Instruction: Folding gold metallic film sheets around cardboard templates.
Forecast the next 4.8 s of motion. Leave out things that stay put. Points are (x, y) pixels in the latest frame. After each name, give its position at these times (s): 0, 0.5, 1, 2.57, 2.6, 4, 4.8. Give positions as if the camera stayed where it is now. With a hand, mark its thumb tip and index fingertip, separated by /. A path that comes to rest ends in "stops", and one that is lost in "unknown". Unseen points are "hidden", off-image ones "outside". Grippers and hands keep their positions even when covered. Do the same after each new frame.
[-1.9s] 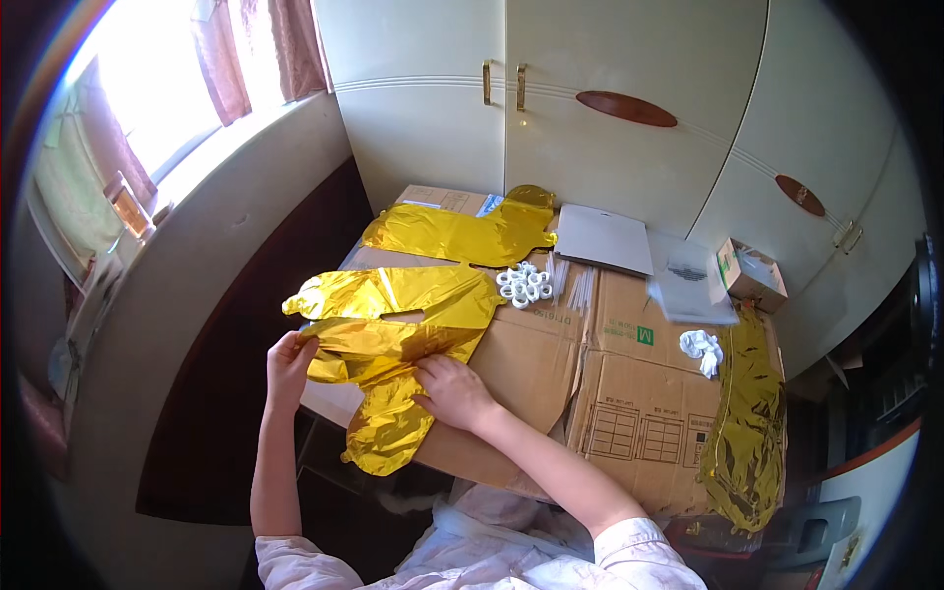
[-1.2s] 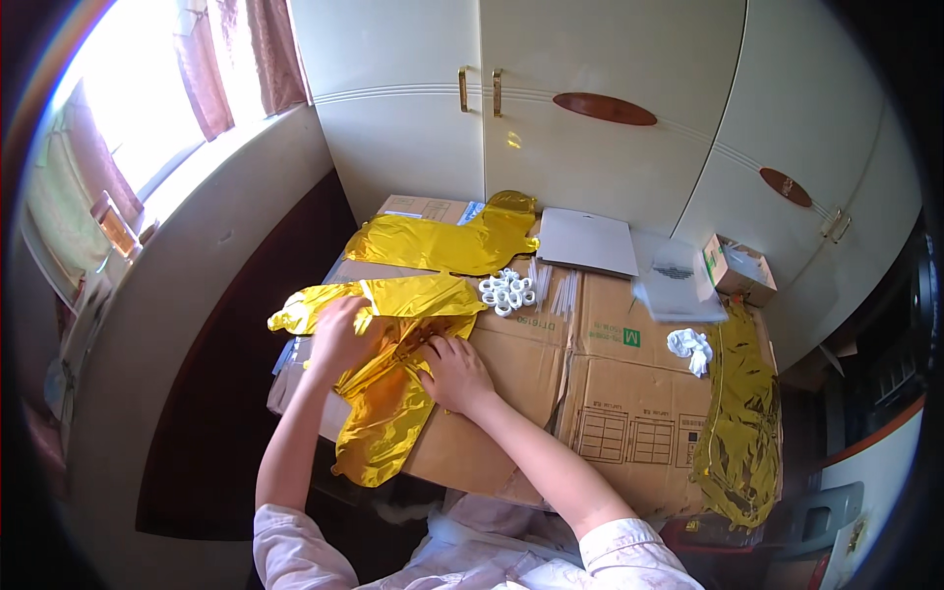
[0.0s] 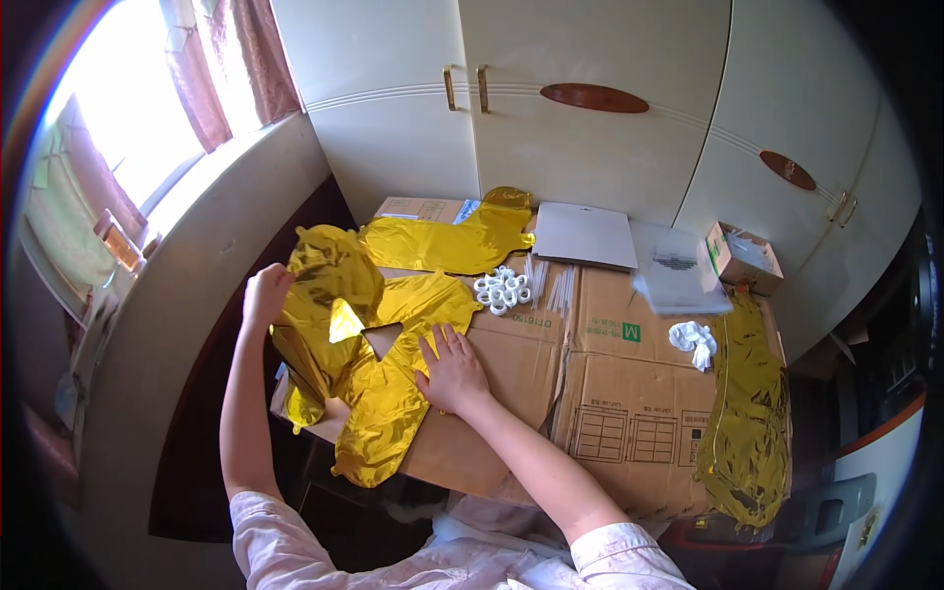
gold foil letter A sheet: (325, 310) (224, 296) (160, 282) (526, 296) (537, 303) (604, 377) (619, 384)
left hand: (293, 275)/(287, 276) (168, 288)/(164, 290) (104, 265)/(98, 270) (418, 207)/(417, 201) (438, 220)/(436, 213) (546, 452)/(553, 404) (571, 460)/(583, 411)
right hand: (419, 372)/(425, 337) (418, 371)/(423, 335) (418, 371)/(423, 334) (613, 358)/(600, 352) (626, 362)/(614, 361) (648, 420)/(659, 389) (695, 307)/(690, 305)

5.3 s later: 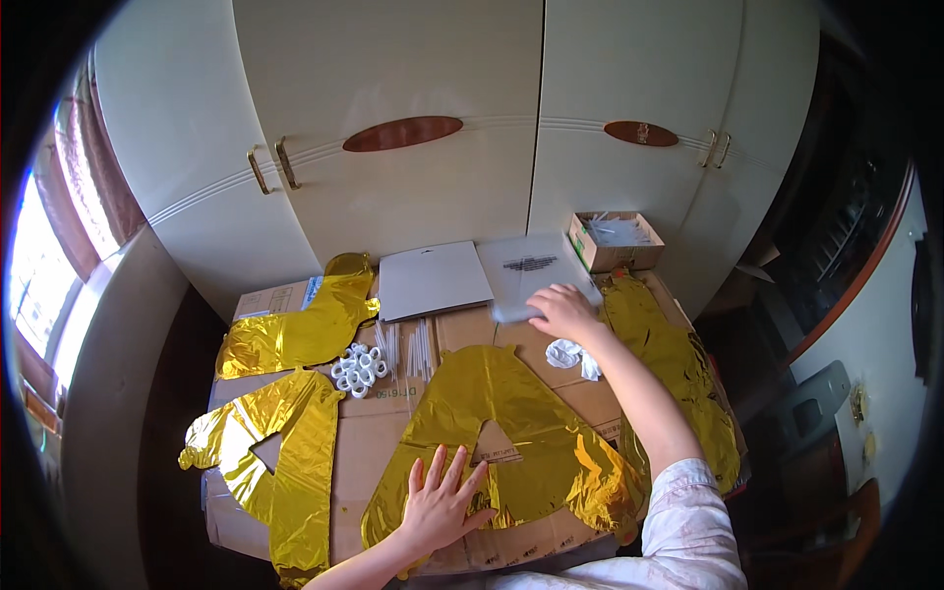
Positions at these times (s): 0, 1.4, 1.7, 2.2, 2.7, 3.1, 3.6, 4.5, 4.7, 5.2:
broad gold foil letter sheet: (671, 376) (671, 376) (671, 376) (674, 397) (676, 391) (679, 384) (674, 388) (712, 372) (750, 318) (825, 285)
left hand: (493, 511)/(484, 465) (485, 529)/(483, 479) (452, 536)/(457, 489) (479, 499)/(480, 450) (584, 476)/(592, 434) (643, 440)/(642, 428) (643, 444)/(638, 435) (663, 413)/(659, 364) unknown
right hand: (540, 313)/(528, 306) (631, 383)/(634, 349) (638, 473)/(652, 435) (644, 445)/(645, 449) (650, 430)/(652, 435) (652, 428)/(651, 430) (678, 413)/(674, 412) (761, 335)/(760, 331) (800, 286)/(798, 283) (863, 232)/(863, 231)

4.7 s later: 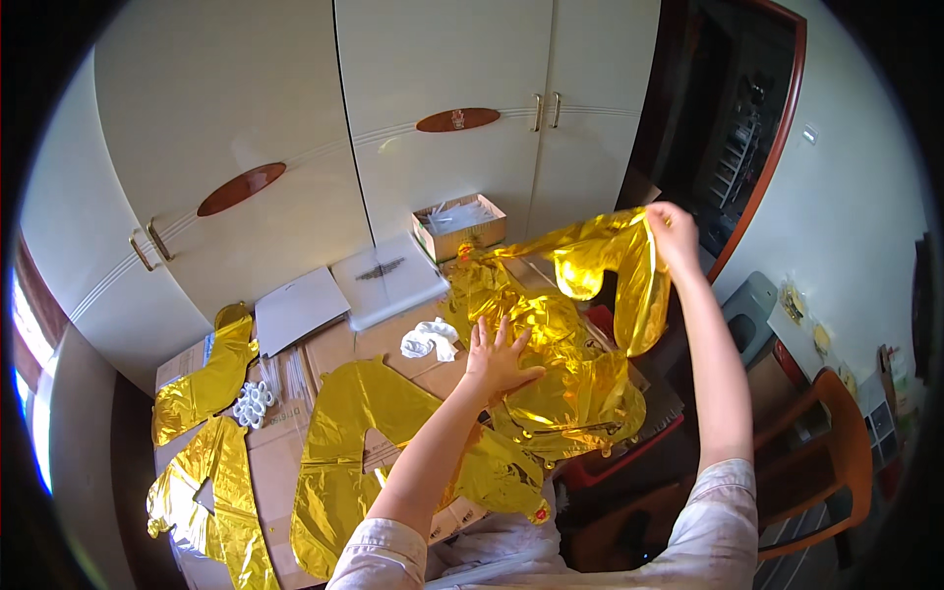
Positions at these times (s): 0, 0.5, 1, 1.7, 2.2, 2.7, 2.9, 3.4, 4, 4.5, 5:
broad gold foil letter sheet: (605, 258) (673, 200) (666, 252) (591, 307) (390, 420) (401, 460) (400, 452) (345, 455) (390, 442) (394, 450) (391, 450)
right hand: (649, 211)/(648, 208) (696, 130)/(699, 130) (684, 217)/(705, 221) (614, 258)/(637, 260) (394, 537)/(380, 530) (380, 562)/(375, 553) (409, 469)/(408, 438) (405, 429)/(396, 399) (406, 435)/(410, 396) (458, 530)/(439, 478) (479, 518)/(469, 518)

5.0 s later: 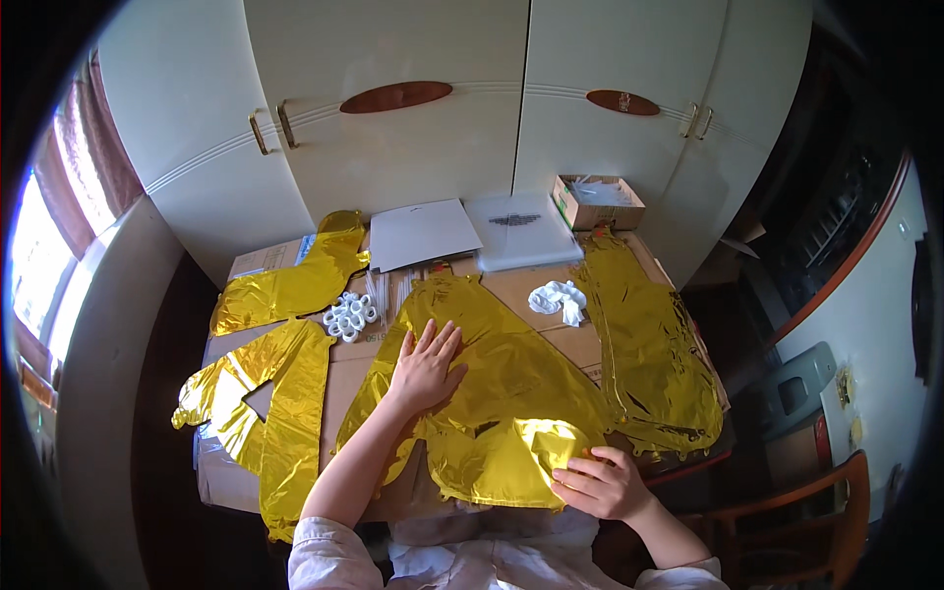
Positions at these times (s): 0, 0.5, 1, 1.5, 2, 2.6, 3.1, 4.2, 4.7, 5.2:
left hand: (464, 368)/(456, 330) (460, 361)/(458, 332) (461, 365)/(460, 336) (463, 365)/(459, 334) (444, 349)/(434, 316) (307, 300)/(312, 293) (305, 302)/(310, 296) (313, 305)/(313, 303) (315, 304)/(312, 302) (308, 300)/(308, 300)
right hand: (567, 488)/(558, 485) (577, 466)/(551, 456) (586, 449)/(558, 452) (590, 446)/(568, 441) (588, 435)/(565, 429) (333, 308)/(333, 295) (335, 310)/(340, 304) (322, 292)/(329, 287) (329, 283)/(331, 284) (324, 283)/(331, 279)

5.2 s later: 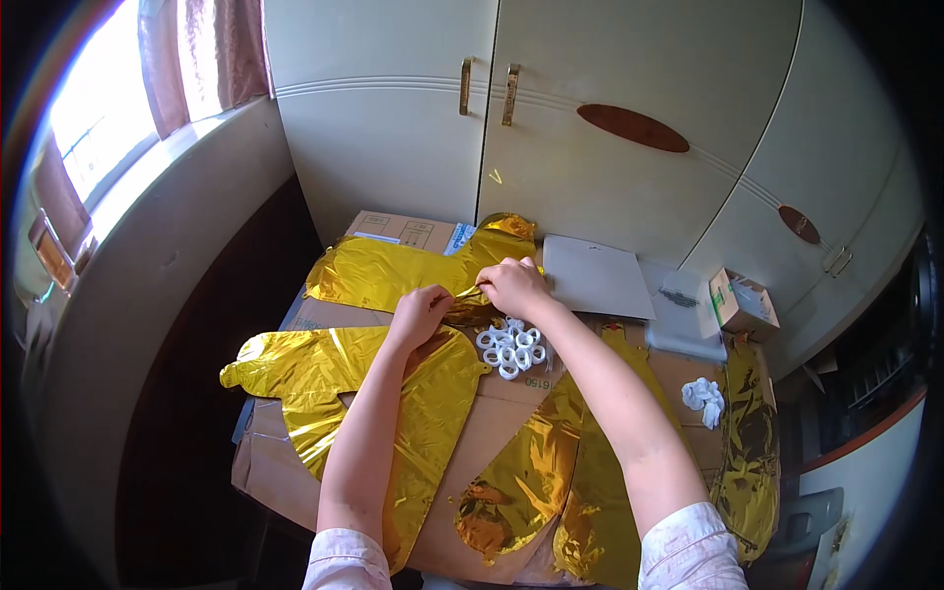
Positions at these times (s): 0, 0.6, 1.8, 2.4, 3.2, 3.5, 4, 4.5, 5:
gold foil letter L sheet: (428, 271) (430, 273) (431, 272) (452, 267) (269, 155) (248, 139) (461, 359) (796, 506) (883, 440)
left hand: (452, 301)/(448, 300) (452, 303)/(449, 298) (453, 306)/(452, 297) (446, 293)/(439, 289) (217, 131)/(215, 129) (177, 151)/(182, 146) (377, 317)/(375, 305) (620, 448)/(613, 408) (668, 446)/(667, 426)
right hand: (476, 289)/(482, 287) (472, 290)/(476, 288) (465, 302)/(477, 300) (456, 304)/(459, 296) (449, 295)/(453, 262) (462, 264)/(480, 233) (513, 319)/(520, 228) (806, 365)/(811, 353) (909, 345)/(909, 341)

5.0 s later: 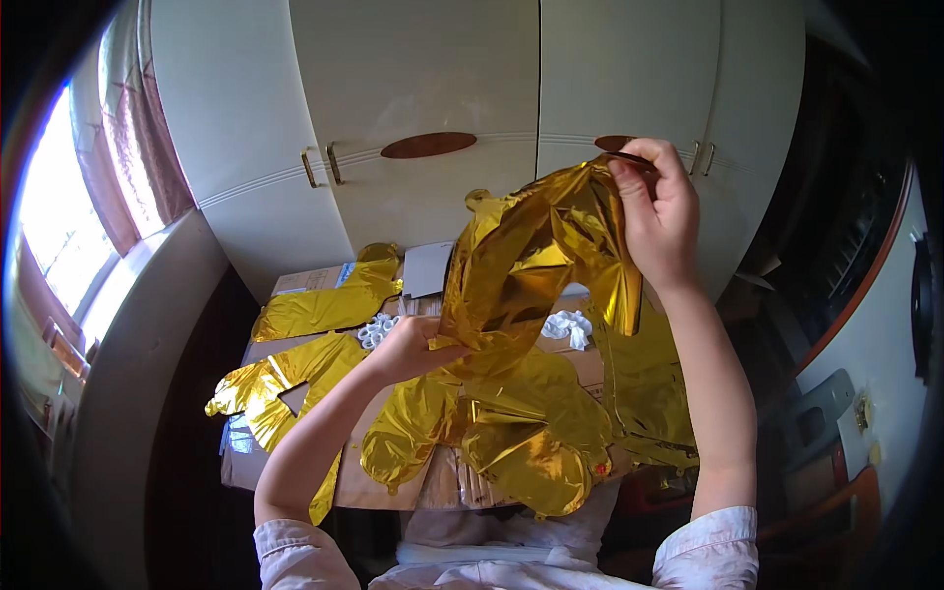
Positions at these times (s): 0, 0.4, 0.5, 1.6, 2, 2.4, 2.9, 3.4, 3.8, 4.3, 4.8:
gold foil letter L sheet: (538, 243) (576, 289) (544, 343) (494, 399) (474, 395) stops
left hand: (462, 352)/(463, 340) (431, 297)/(428, 292) (428, 309)/(429, 311) (466, 408)/(459, 364) (443, 442)/(425, 400) (456, 457)/(423, 414) (460, 446)/(445, 404) unknown
right hand: (608, 157)/(616, 153) (659, 276)/(663, 264) (646, 376)/(644, 362) (521, 431)/(521, 392) (512, 434)/(510, 394) (497, 438)/(496, 397) (505, 415)/(507, 375) (542, 408)/(552, 365) unknown

